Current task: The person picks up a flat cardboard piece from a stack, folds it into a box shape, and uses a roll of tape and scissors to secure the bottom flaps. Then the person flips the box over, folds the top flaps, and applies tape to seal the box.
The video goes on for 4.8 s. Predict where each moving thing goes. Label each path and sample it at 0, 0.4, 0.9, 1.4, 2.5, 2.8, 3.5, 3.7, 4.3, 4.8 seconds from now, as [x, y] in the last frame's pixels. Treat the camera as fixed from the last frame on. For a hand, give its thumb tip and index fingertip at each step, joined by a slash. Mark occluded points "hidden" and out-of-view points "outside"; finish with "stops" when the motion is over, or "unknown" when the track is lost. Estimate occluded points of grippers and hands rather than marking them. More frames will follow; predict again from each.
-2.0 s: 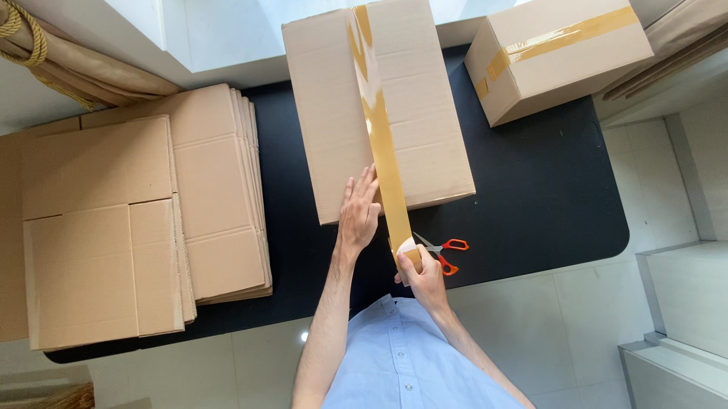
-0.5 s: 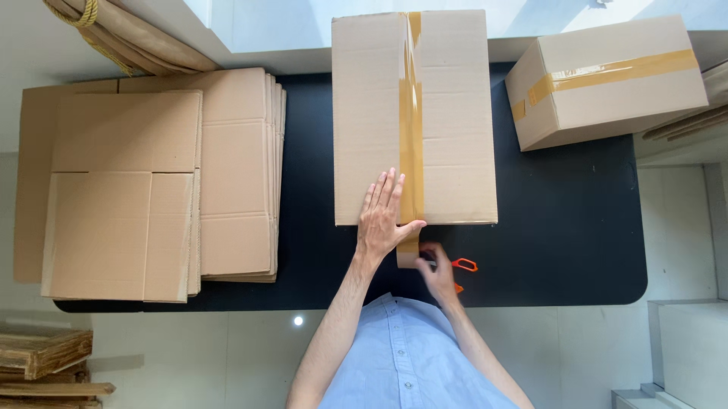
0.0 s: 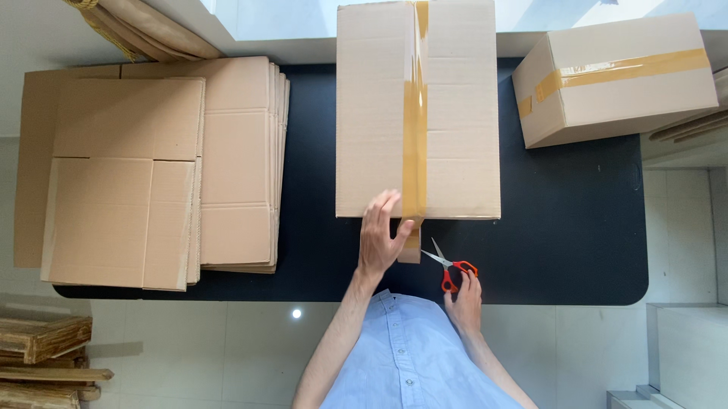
roll of brown packing tape: [409, 249] [407, 249] [408, 257] [408, 259] [405, 262] [405, 262] [348, 257] [329, 255] [322, 254] [322, 254]
orange-handled scissors: [448, 265] [445, 267] [467, 282] [468, 252] [449, 241] [450, 240] [442, 252] [437, 261] [433, 252] [433, 252]
left hand: [413, 222]/[398, 199] [412, 252]/[406, 250] [413, 256]/[416, 262] [415, 255]/[421, 270] [414, 257]/[419, 272] [413, 257]/[417, 273] [371, 262]/[363, 275] [350, 254]/[344, 262] [379, 245]/[368, 253] [407, 217]/[406, 225]
right hand: [448, 292]/[463, 272] [447, 286]/[460, 274] [461, 297]/[464, 280] [469, 277]/[478, 256] [450, 260]/[460, 247] [453, 259]/[460, 247] [450, 272]/[458, 254] [442, 281]/[451, 263] [428, 225]/[420, 233] [416, 222]/[411, 225]

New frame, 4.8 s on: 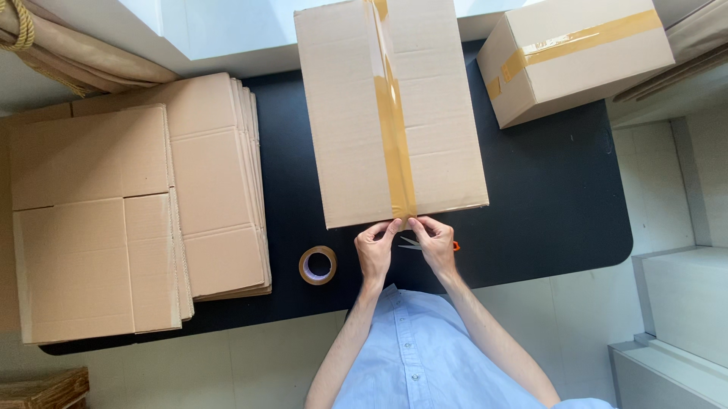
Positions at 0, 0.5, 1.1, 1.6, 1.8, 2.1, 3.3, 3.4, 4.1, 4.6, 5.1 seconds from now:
left hand: [401, 217]/[401, 224] [399, 218]/[397, 224] [399, 219]/[394, 225] [399, 221]/[394, 226] [398, 225]/[390, 230] [404, 226]/[380, 222] [402, 221]/[385, 206] [400, 221]/[385, 206] [373, 179]/[368, 167] [371, 143]/[366, 115] [373, 142]/[368, 116]
right hand: [410, 219]/[405, 223] [410, 218]/[406, 224] [409, 219]/[409, 233] [409, 215]/[426, 190] [411, 216]/[425, 192] [411, 217]/[425, 193] [409, 219]/[425, 196] [409, 219]/[425, 194] [417, 195]/[417, 181] [386, 176]/[371, 155] [379, 97]/[364, 77]

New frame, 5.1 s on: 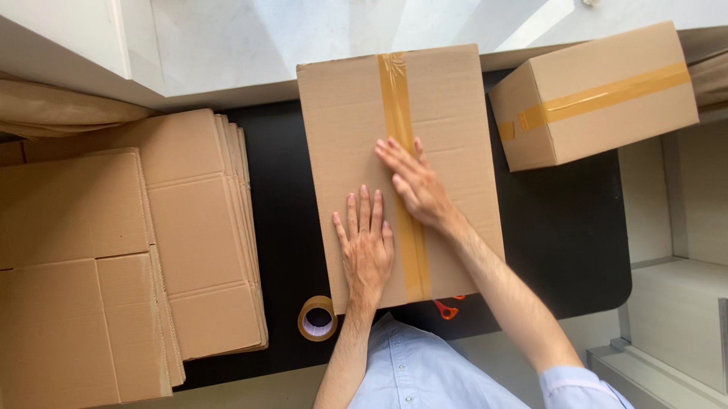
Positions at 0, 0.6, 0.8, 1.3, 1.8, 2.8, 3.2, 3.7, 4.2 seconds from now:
large cardboard box: [400, 176] [400, 176] [400, 176] [404, 182] [400, 191] [394, 206] [409, 207] [406, 201] [381, 154]
left hand: [385, 223]/[378, 192] [385, 227]/[378, 195] [381, 229]/[371, 199] [327, 254]/[316, 225] [334, 287]/[326, 254] [260, 208]/[243, 192] [264, 261]/[276, 247] [289, 265]/[278, 231] [249, 238]/[232, 205]
right hand: [393, 175]/[375, 149] [414, 55]/[394, 30] [439, 87]/[420, 63] [488, 221]/[492, 185] [513, 227]/[490, 211] [451, 299]/[490, 272] [508, 264]/[515, 239] [509, 250]/[514, 222] [504, 202]/[513, 163]

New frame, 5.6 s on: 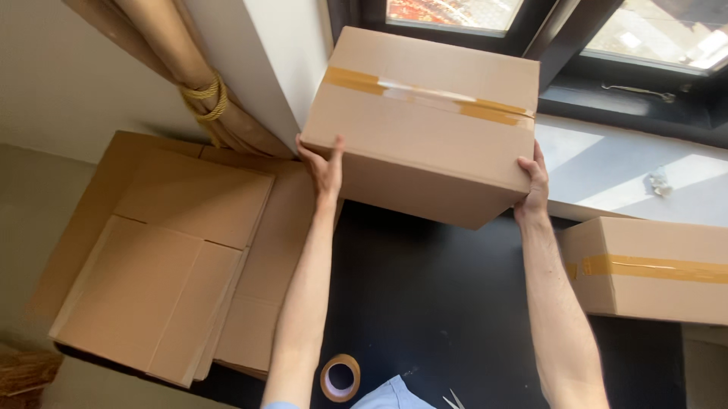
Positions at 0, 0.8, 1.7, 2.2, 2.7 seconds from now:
large cardboard box: [421, 123] [415, 113] [400, 97] [397, 103] [397, 103]
left hand: [336, 136]/[303, 136] [334, 130]/[306, 144] [321, 103]/[297, 124] [318, 218]/[326, 212] outside/[339, 372]
right hand: [520, 162]/[534, 140] [476, 167]/[497, 147] [469, 147]/[483, 119] [447, 221]/[483, 205] outside/[408, 406]

